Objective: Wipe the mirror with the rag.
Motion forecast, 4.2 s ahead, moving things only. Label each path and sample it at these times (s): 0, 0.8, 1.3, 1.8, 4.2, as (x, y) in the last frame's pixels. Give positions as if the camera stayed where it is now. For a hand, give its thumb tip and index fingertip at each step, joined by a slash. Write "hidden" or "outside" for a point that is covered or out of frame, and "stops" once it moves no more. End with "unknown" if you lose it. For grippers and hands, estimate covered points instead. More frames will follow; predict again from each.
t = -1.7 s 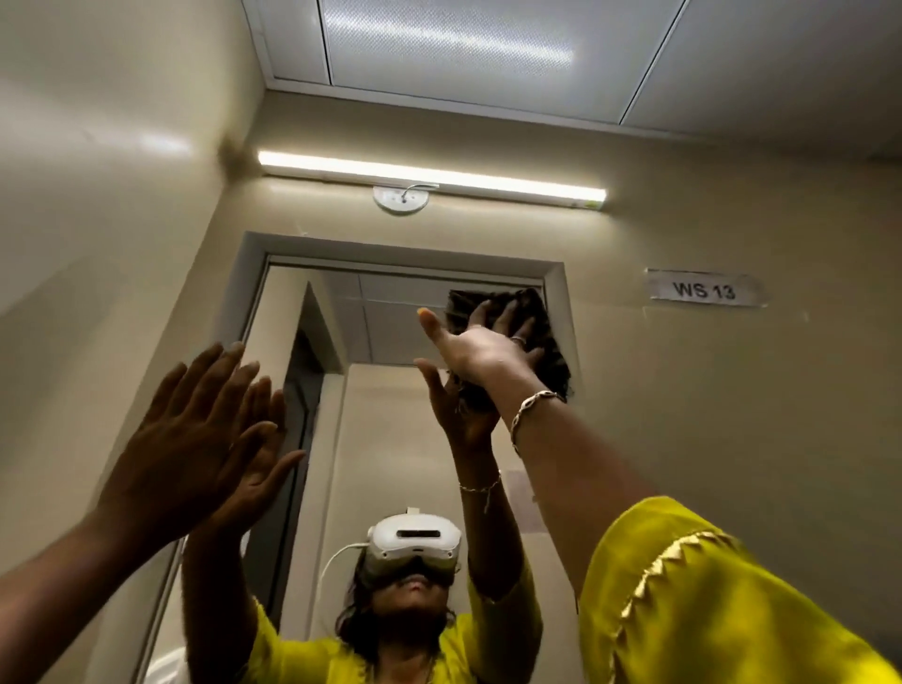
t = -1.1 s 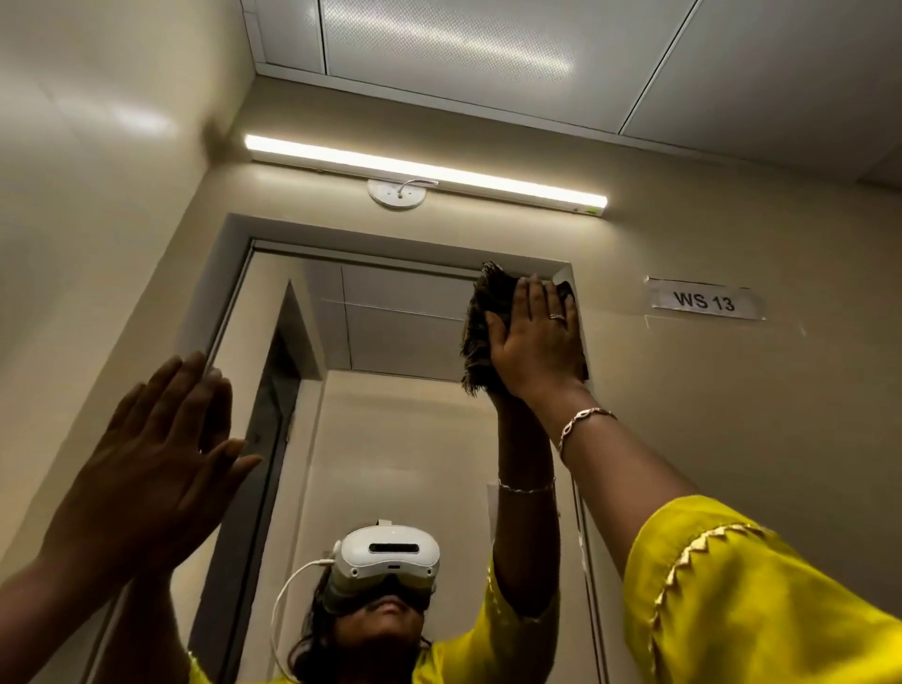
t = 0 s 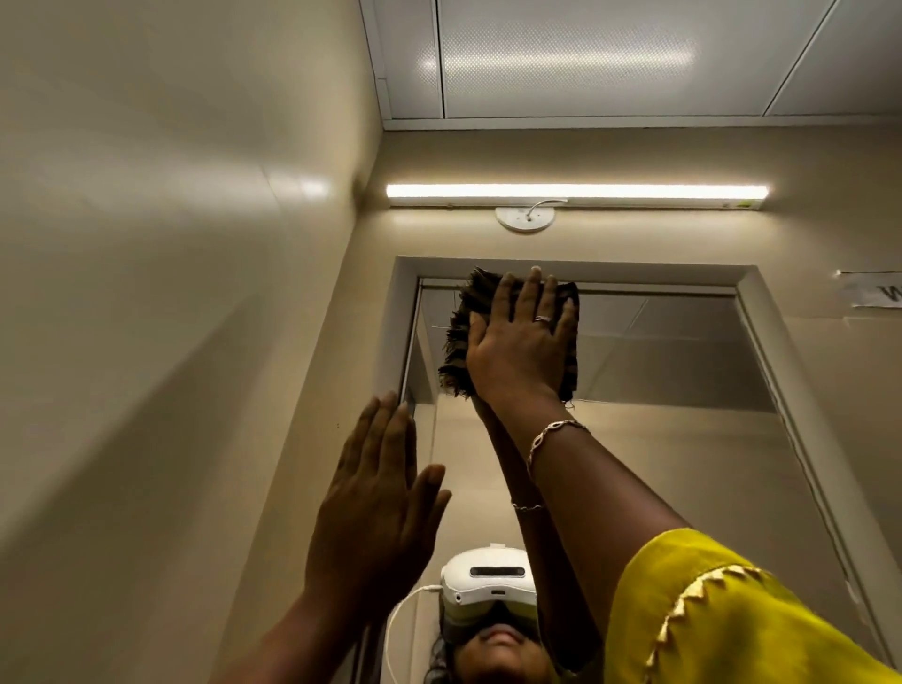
dark checkered fringed rag: (512, 336) (521, 350) (689, 346) (679, 364) (673, 436)
left hand: (442, 466)/(403, 400) (454, 456)/(393, 407) (458, 459)/(391, 408) (470, 469)/(395, 404) (463, 510)/(393, 420)
right hand: (478, 308)/(510, 266) (481, 333)/(488, 283) (655, 330)/(657, 283) (642, 336)/(670, 292) (629, 406)/(661, 352)

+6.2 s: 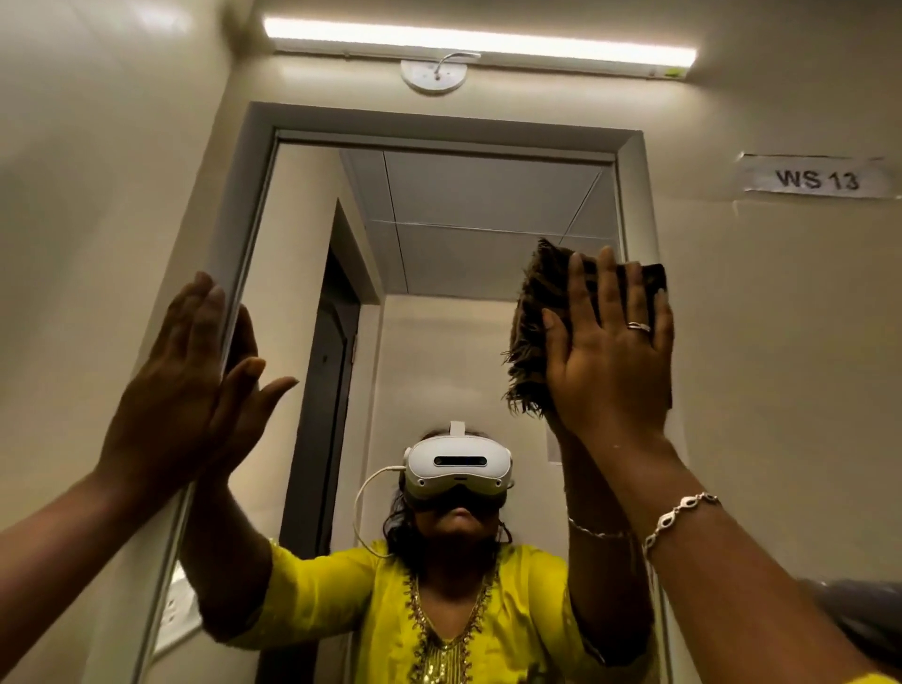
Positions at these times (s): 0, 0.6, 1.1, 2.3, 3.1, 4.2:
dark checkered fringed rag: (589, 336) (449, 367) (284, 354) (574, 407) (401, 462) (440, 484)
left hand: (264, 365)/(220, 289) (289, 376)/(218, 294) (214, 342)/(210, 283) (260, 406)/(214, 329) (257, 415)/(220, 335) unknown
right hand: (552, 308)/(580, 252) (404, 334)/(453, 286) (223, 334)/(270, 264) (533, 386)/(555, 324) (351, 437)/(405, 371) (398, 479)/(419, 401)

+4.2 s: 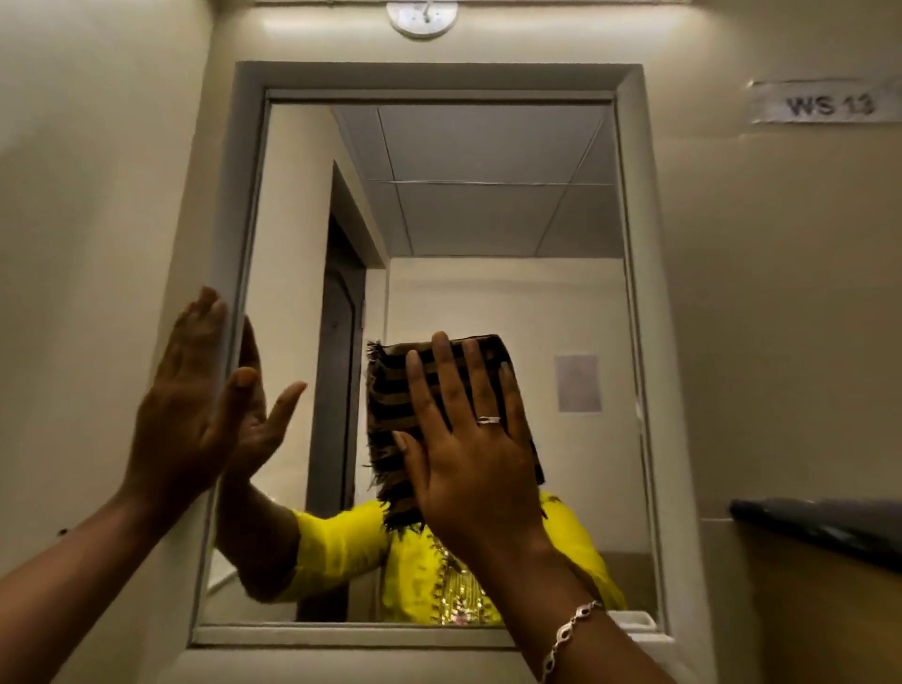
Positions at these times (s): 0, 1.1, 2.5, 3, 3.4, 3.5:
dark checkered fringed rag: (451, 426) (467, 468) (474, 491) (612, 478) (586, 527) (561, 523)
right hand: (412, 423)/(427, 352) (418, 453)/(464, 391) (427, 492)/(435, 416) (568, 470)/(591, 396) (532, 511)/(585, 448) (504, 510)/(561, 449)

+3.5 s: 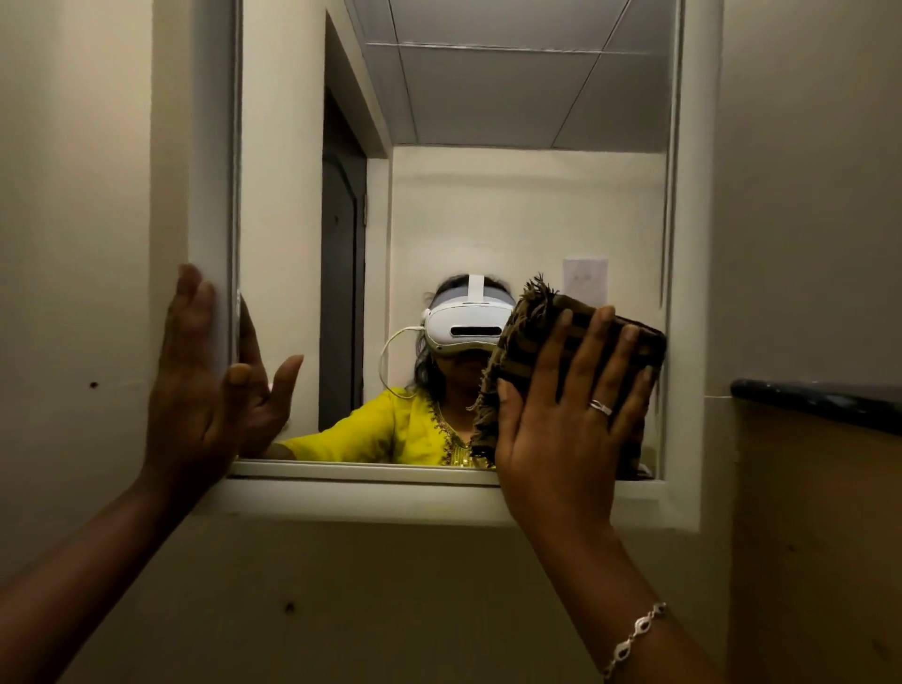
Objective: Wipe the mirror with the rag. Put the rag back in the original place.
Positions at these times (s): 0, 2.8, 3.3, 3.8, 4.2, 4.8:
dark checkered fringed rag: (568, 384) (538, 409) (326, 422) (294, 453) (251, 560) outside
right hand: (513, 371)/(574, 316) (532, 449)/(459, 444) (282, 461)/(243, 399) (258, 510)/(207, 446) (203, 607)/(169, 563) (288, 669)/(262, 646)

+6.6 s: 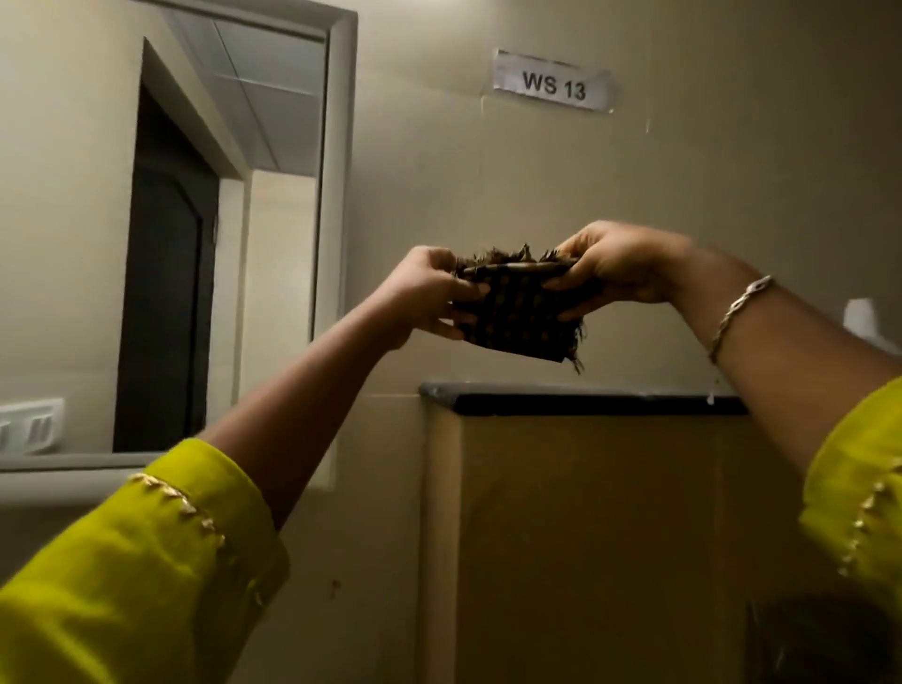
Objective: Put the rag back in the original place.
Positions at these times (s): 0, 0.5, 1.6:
dark checkered fringed rag: (519, 306) (501, 350) (509, 377)
left hand: (481, 291)/(475, 285) (476, 358)/(472, 346) (494, 366)/(484, 376)
right hand: (552, 293)/(534, 292) (543, 351)/(515, 341) (527, 369)/(520, 379)

